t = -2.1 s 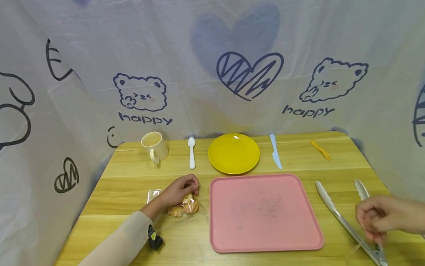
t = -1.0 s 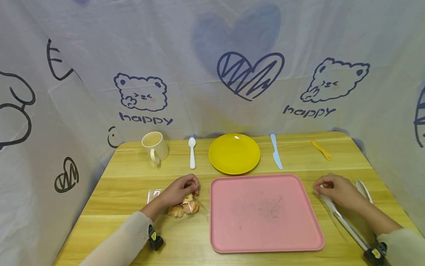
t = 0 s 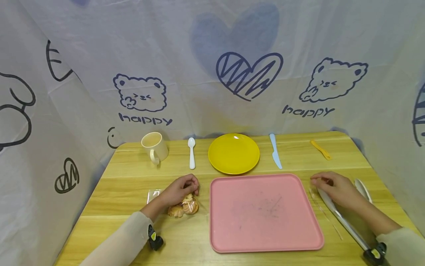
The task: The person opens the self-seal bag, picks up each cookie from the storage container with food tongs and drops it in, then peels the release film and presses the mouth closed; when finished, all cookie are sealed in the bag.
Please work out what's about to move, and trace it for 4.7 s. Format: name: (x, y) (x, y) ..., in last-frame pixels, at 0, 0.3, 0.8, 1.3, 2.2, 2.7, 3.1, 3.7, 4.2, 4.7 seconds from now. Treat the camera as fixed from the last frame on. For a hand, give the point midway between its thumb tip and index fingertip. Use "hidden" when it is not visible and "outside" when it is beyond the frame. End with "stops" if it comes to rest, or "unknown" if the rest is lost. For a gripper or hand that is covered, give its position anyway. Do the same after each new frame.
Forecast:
clear self-seal bag of cookies: (181, 206) (180, 206) (181, 206) (182, 205) (183, 201) (182, 193) stops
left hand: (198, 184) (198, 184) (197, 182) (194, 179) (179, 171) (159, 167) (152, 173) (163, 177) (162, 177) (157, 173)
right hand: (305, 177) (302, 172) (238, 194) (198, 207) (196, 198) (194, 185) (191, 180) (193, 176) (195, 166) (196, 168)

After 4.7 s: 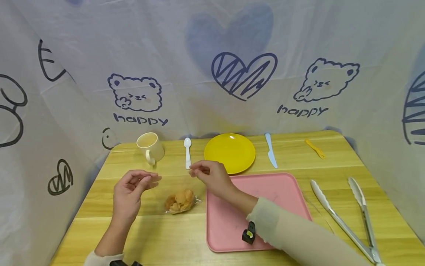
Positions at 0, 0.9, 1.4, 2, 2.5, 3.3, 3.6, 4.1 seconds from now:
clear self-seal bag of cookies: (180, 196) (183, 192) (183, 192) (184, 195) (182, 195) (182, 194) (183, 194) (178, 217)
left hand: (152, 173) (154, 175) (157, 175) (174, 180) (175, 180) (156, 180) (156, 181) (149, 192)
right hand: (192, 168) (193, 170) (193, 176) (181, 177) (177, 181) (195, 178) (196, 179) (193, 194)

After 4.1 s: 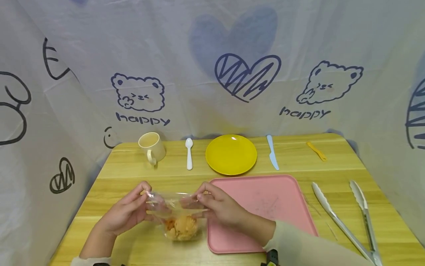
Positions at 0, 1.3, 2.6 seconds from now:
left hand: (151, 192) (166, 182) (187, 198)

